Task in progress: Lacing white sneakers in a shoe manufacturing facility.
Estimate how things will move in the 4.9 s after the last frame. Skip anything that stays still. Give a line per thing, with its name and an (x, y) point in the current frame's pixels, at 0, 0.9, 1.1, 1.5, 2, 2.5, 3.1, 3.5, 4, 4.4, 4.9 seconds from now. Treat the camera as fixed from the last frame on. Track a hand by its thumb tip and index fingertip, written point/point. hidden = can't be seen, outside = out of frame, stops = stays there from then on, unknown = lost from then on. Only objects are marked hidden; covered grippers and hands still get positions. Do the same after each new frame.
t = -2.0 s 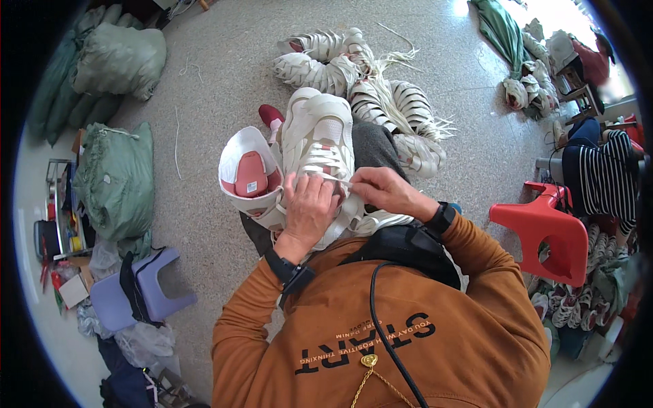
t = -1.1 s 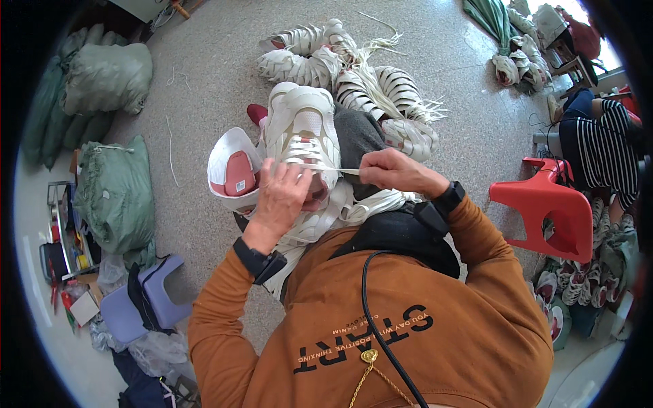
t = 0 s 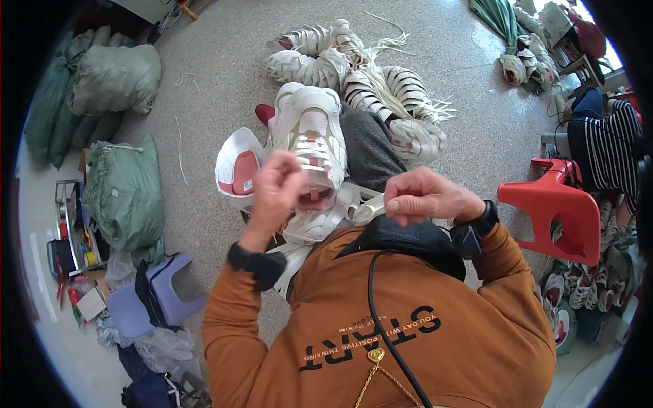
left hand: (299, 173)/(302, 175) (331, 186)/(331, 182) (329, 186)/(330, 181) (325, 184)/(327, 182) (327, 178)/(328, 175) (322, 180)/(323, 176) (290, 218)/(288, 218) (294, 194)/(289, 192) (305, 164)/(292, 153) (320, 189)/(314, 187) (298, 201)/(294, 191)
right hand: (391, 208)/(396, 217) (344, 174)/(346, 171) (345, 176)/(349, 173) (340, 178)/(343, 174) (335, 174)/(339, 170) (329, 189)/(333, 176) (343, 159)/(339, 146) (348, 206)/(341, 200) (348, 197)/(348, 190) (338, 184)/(349, 176) (344, 182)/(353, 170)

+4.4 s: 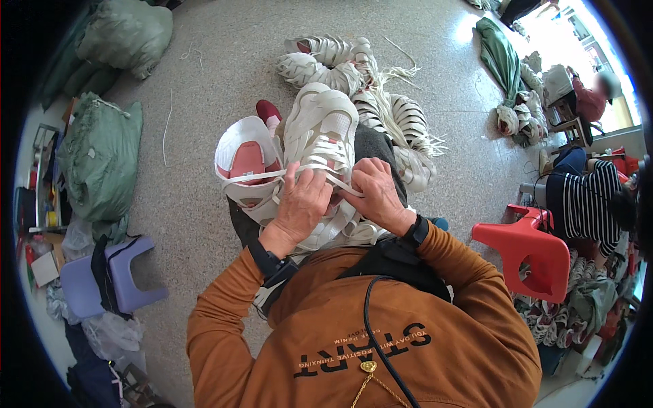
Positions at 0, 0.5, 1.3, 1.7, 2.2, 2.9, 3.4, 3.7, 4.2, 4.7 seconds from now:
flat white shoelace: (329, 171) (322, 171) (336, 165) (328, 159) (322, 157) (327, 153) (331, 148) stops
left hand: (326, 195)/(321, 192) (304, 203)/(303, 191) (290, 178)/(291, 174) (299, 164)/(297, 165) (287, 172)/(286, 171) (294, 171)/(292, 171) (294, 162)/(292, 166) (298, 164)/(295, 167) (300, 159)/(297, 160) (306, 167)/(304, 165)
right hand: (345, 194)/(359, 188) (350, 193)/(363, 183) (398, 145)/(389, 151) (379, 168)/(376, 162) (313, 184)/(303, 181) (306, 177)/(302, 179) (315, 171)/(315, 173) (316, 174)/(317, 176) (320, 177)/(313, 171) (322, 177)/(311, 172)

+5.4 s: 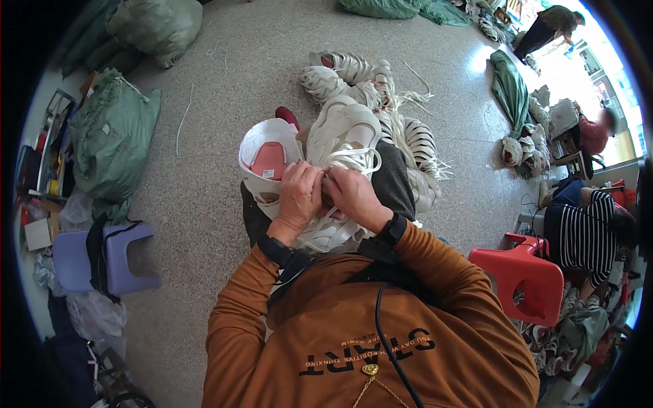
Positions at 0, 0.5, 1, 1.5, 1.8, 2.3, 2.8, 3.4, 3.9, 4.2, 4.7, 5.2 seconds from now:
white sneaker upper with pink lining: (347, 161) (353, 159) (368, 154) (377, 153) (382, 148) (367, 151) (333, 166) (329, 189) (249, 173) (260, 153) (270, 143) (263, 177)
flat white shoelace: (351, 160) (363, 193) (350, 183) (349, 186) (353, 181) (353, 180) (275, 188) (275, 188) (275, 188) (275, 188) (275, 188) hidden
stack of unlaced white sneaker uppers: (324, 116) (324, 116) (324, 116) (324, 116) (324, 116) (324, 116) (324, 116) (324, 116) (324, 116) (328, 138) (329, 160) (322, 166)
left hand: (322, 174)/(321, 172) (325, 175)/(321, 170) (330, 176)/(328, 166) (328, 167)/(331, 159) (328, 170)/(326, 166) (328, 179)/(320, 161) (291, 189)/(282, 190) (294, 188)/(285, 190) (303, 214)/(302, 201) (318, 224)/(323, 210) (278, 181)/(271, 167) (329, 171)/(328, 132)
right hand: (327, 182)/(332, 180) (425, 233)/(428, 234) (363, 202)/(367, 195) (364, 194)/(361, 191) (372, 191)/(370, 188) (377, 181)/(375, 172) (374, 187)/(370, 184) (370, 187)/(362, 183) (283, 144)/(274, 135) (312, 144)/(303, 131) (366, 192)/(359, 186) (363, 163)/(356, 165)

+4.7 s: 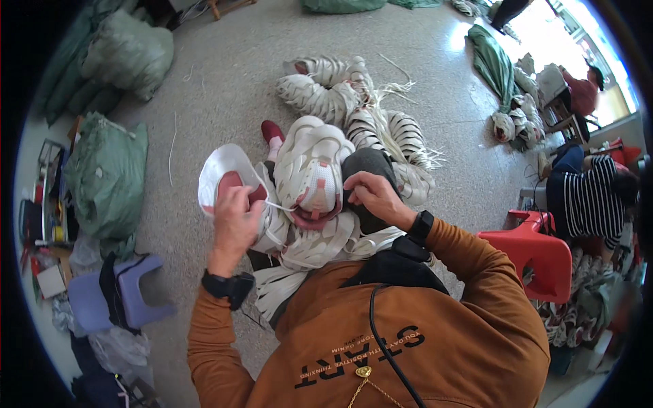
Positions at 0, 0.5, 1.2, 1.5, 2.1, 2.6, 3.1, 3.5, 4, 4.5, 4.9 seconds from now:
white sneaker upper with pink lining: (233, 189) (253, 178) stops
stack of unlaced white sneaker uppers: (311, 173) (308, 177) (275, 181) (251, 161) (317, 196) (316, 191) (338, 175) (339, 192) (341, 179) (349, 178) (359, 184)
stack of laced white sneaker uppers: (267, 230) (267, 230) (307, 238) (328, 245) (282, 266) (249, 246) (247, 253) (263, 234) stops
left hand: (263, 204)/(255, 192) (312, 186)/(305, 147) (246, 209)/(241, 178) (208, 222)/(192, 194) (269, 217)/(260, 183) (293, 224)/(273, 186) (326, 215)/(293, 175) (324, 246)/(301, 207) (331, 225)/(322, 176) (341, 225)/(344, 185) (365, 249)/(373, 218)
right hand: (353, 200)/(345, 194) (351, 165)/(344, 169) (315, 150)/(309, 157) (311, 99)/(296, 99) (337, 154)/(334, 163) (356, 169)/(354, 170) (358, 168)/(348, 162) (367, 228)/(371, 183) (349, 219)/(371, 171) (386, 232)/(383, 228) (407, 230)/(411, 237)

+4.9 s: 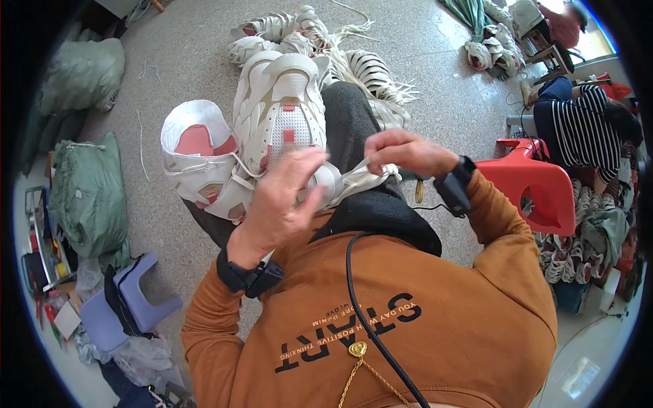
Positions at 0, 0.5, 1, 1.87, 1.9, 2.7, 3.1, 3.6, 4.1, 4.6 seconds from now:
stack of unlaced white sneaker uppers: (284, 117) (284, 117) (284, 117) (274, 101) (276, 103) (268, 96) (270, 99) (272, 102) (276, 106) (272, 109)
flat white shoelace: (355, 168) (326, 170) (326, 128) (332, 161) (332, 161) (306, 123) (309, 122) (311, 145) (311, 129) (309, 134)
left hand: (322, 191)/(323, 154) (281, 98)/(310, 78) (106, 217)/(110, 214) (302, 158)/(289, 145) (305, 158)/(291, 142) (307, 142)/(305, 124) (310, 138)/(308, 134) (307, 150)/(304, 140) (308, 149)/(299, 129) (306, 150)/(298, 124)
right hand: (370, 162)/(378, 169) (462, 99)/(452, 110) (523, 101)/(518, 126) (316, 115)/(312, 115) (315, 117)/(312, 118) (292, 88)/(294, 84) (300, 98)/(302, 96) (318, 138)/(314, 134) (312, 113)/(315, 114) (307, 119)/(308, 111)

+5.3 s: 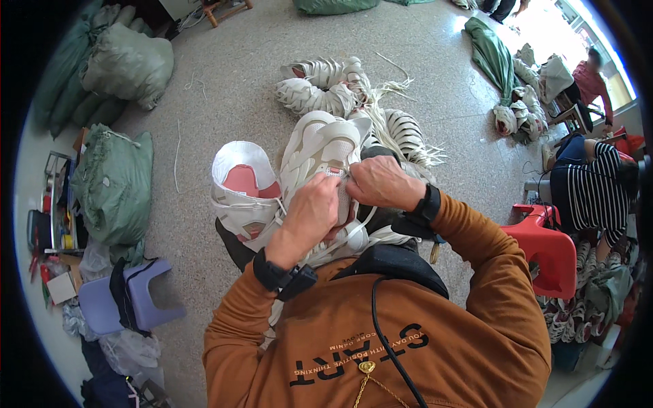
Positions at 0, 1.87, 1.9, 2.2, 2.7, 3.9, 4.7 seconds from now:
flat white shoelace: (352, 199) (345, 191) (350, 190) (356, 181) (354, 187) (340, 174) (367, 172)
left hand: (335, 188)/(338, 182) (325, 202)/(331, 209) (320, 201)/(326, 209) (327, 207)/(329, 207) (325, 198)/(325, 198) (326, 188)/(331, 179) (309, 169)/(324, 132)
right hand: (350, 183)/(367, 181) (368, 189)/(368, 198) (378, 182)/(380, 194) (375, 186)/(375, 182) (384, 186)/(378, 172) (348, 170)/(345, 176) (332, 192)/(330, 182)

